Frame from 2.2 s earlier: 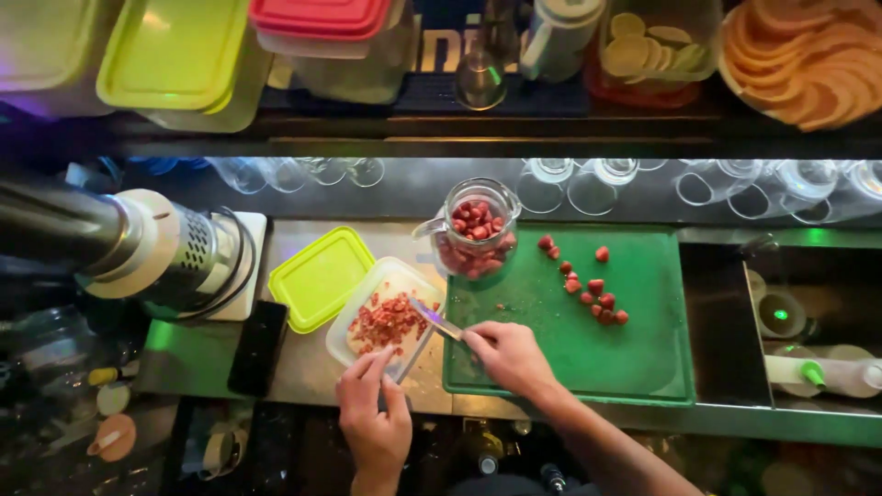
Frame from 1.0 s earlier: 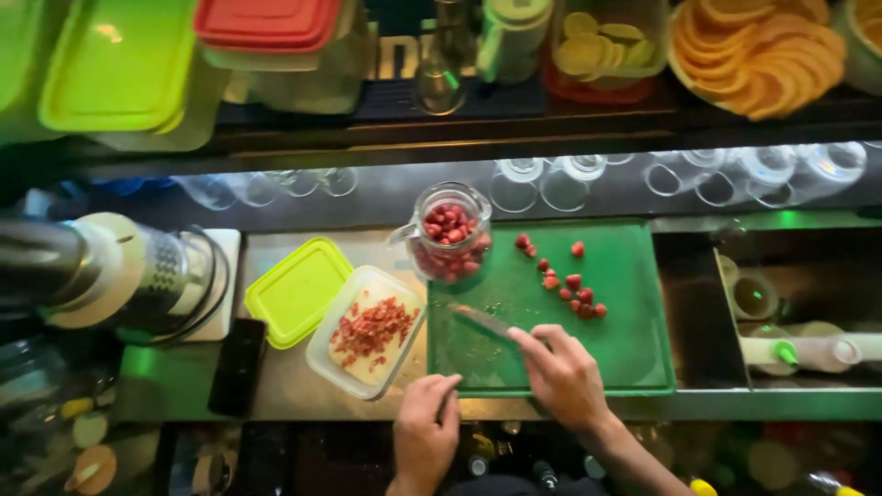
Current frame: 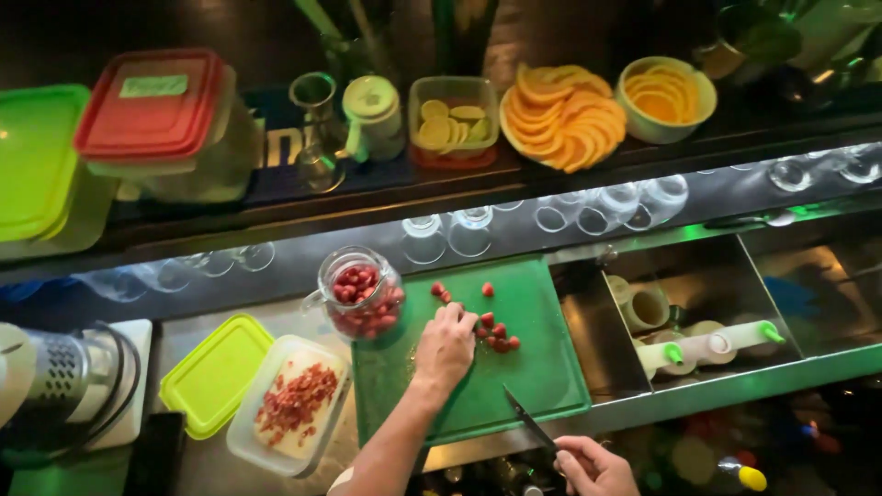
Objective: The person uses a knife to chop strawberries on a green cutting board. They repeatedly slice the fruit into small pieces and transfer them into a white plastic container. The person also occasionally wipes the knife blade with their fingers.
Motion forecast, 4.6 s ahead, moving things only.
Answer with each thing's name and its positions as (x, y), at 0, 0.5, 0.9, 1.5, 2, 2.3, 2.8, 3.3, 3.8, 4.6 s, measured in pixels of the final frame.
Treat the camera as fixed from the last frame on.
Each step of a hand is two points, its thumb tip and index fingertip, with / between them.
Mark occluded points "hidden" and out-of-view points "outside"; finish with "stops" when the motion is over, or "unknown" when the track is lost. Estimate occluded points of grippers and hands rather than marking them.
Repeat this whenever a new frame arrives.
small kitchen knife: (535, 427) (505, 425) (479, 417) (458, 423) (452, 420) (454, 431) (447, 447) (484, 410) (469, 415) (457, 417)
red strawberry: (446, 347) (431, 374) (418, 395) (430, 401) (427, 402) (429, 404) (422, 405) (426, 403) (421, 406) (419, 407)
left hand: (471, 331)/(471, 326) (424, 404)/(425, 386) (409, 404)/(407, 387) (429, 408)/(427, 396) (427, 408)/(425, 397) (427, 409)/(427, 397) (417, 412)/(411, 395) (415, 394)/(413, 383) (422, 413)/(419, 397) (417, 411)/(416, 403)
right hand: (561, 455)/(554, 445) (529, 451)/(521, 444) (500, 442)/(488, 425) (477, 451)/(468, 423) (472, 447)/(465, 423) (473, 448)/(461, 428) (475, 466)/(459, 448) (511, 430)/(494, 414) (501, 422)/(482, 414) (498, 435)/(466, 411)

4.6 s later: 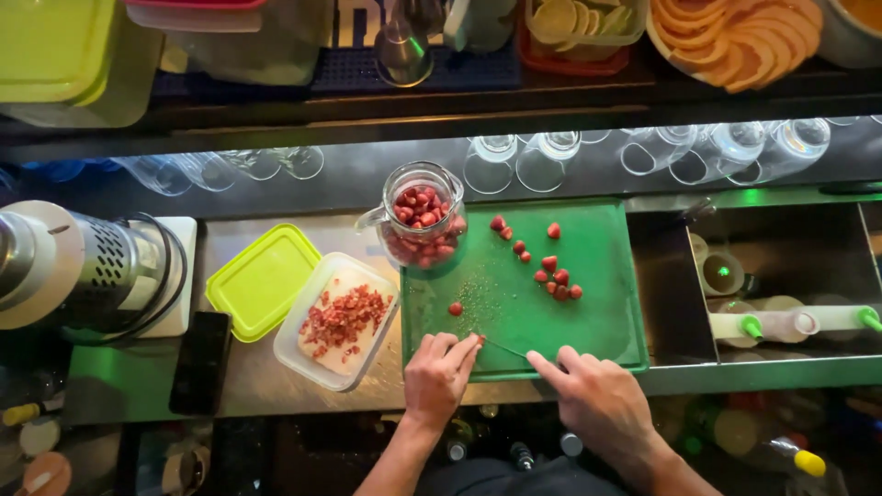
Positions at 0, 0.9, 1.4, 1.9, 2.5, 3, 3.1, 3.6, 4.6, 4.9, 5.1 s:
small kitchen knife: (518, 354) (512, 353) (530, 354) (522, 348) (501, 354) (495, 349) (493, 346) (490, 342) (502, 349) (494, 347) (487, 346)
left hand: (477, 342)/(476, 334) (475, 347)/(471, 341) (479, 343)/(469, 336) (484, 338)/(477, 321) (484, 334)/(480, 324) (479, 334)/(476, 325) (480, 335)/(475, 326) (477, 335)/(472, 327) (467, 342)/(462, 334) (461, 346)/(460, 340) (460, 347)/(460, 340)
right hand: (562, 378)/(528, 349) (554, 380)/(523, 353) (575, 395)/(549, 357) (538, 388)/(530, 352) (519, 400)/(509, 359) (512, 392)/(504, 354) (513, 391)/(504, 353) (509, 387)/(501, 350) (535, 379)/(518, 349) (538, 376)/(506, 346) (531, 373)/(497, 346)

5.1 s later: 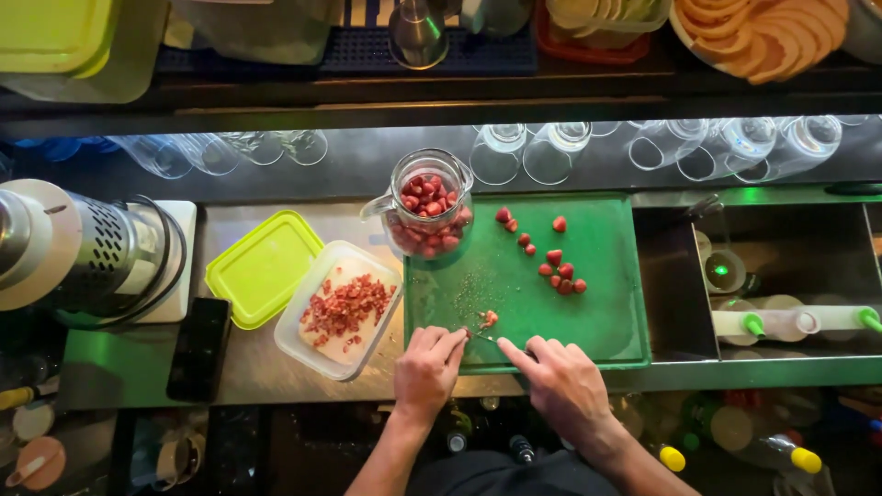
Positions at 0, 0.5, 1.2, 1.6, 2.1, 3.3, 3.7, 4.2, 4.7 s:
small kitchen knife: (492, 340) (488, 342) (492, 343) (509, 356) (495, 350) (488, 344) (486, 335) (478, 354) (512, 323)
red strawberry: (477, 327) (476, 325) (469, 332) (468, 330) (484, 321) (484, 322) (486, 323) (481, 327) (497, 313)
left hand: (464, 340)/(465, 333) (463, 340)/(462, 334) (461, 343)/(459, 340) (463, 339)/(461, 326) (474, 336)/(472, 321) (469, 336)/(468, 327) (469, 337)/(470, 330) (438, 330)/(438, 316) (441, 334)/(444, 320)
right hand: (536, 368)/(502, 340) (531, 374)/(499, 341) (534, 379)/(500, 343) (557, 393)/(525, 358) (516, 394)/(506, 357) (512, 386)/(499, 351) (506, 371)/(494, 337) (511, 389)/(490, 354) (538, 359)/(527, 330)

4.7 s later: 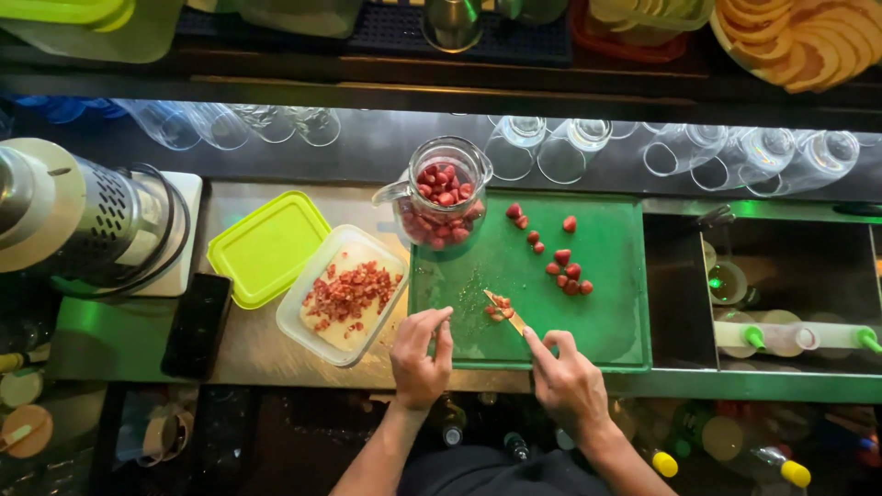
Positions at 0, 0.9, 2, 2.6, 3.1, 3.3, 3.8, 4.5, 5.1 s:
small kitchen knife: (514, 320) (490, 341) (396, 300) (587, 369) (618, 374) (581, 374) (519, 355) (523, 370) (508, 355)
red strawberry: (562, 256) (562, 256) (562, 256) (562, 256) (551, 248) (502, 314) (483, 322) stops
left hand: (444, 326)/(448, 312) (419, 370)/(428, 361) (422, 372)/(435, 364) (528, 295)/(537, 275) (560, 265)/(572, 250) (515, 322)/(519, 307) (496, 332)/(489, 316) (489, 333)/(484, 316) (485, 332)/(484, 320)
right hand: (538, 357)/(529, 328) (512, 363)/(507, 357) (426, 313)/(421, 305) (609, 404)/(603, 392) (626, 416)/(624, 392) (589, 412)/(594, 378) (540, 400)/(537, 367) (547, 421)/(543, 385) (525, 394)/(520, 362)

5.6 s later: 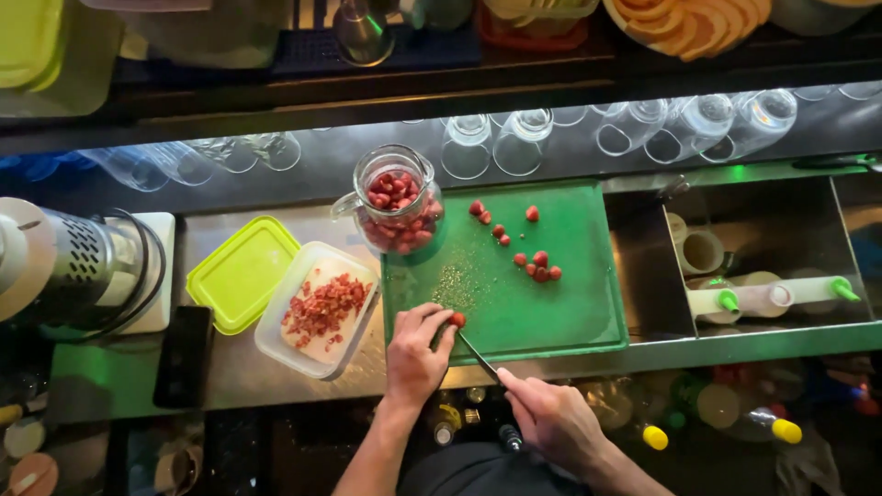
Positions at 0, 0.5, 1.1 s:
small kitchen knife: (485, 365) (518, 364) (530, 353)
left hand: (453, 324)/(448, 310) (462, 324)/(456, 310) (483, 317)/(474, 303)
right hand: (510, 397)/(500, 369) (547, 399)/(536, 375) (560, 384)/(550, 365)

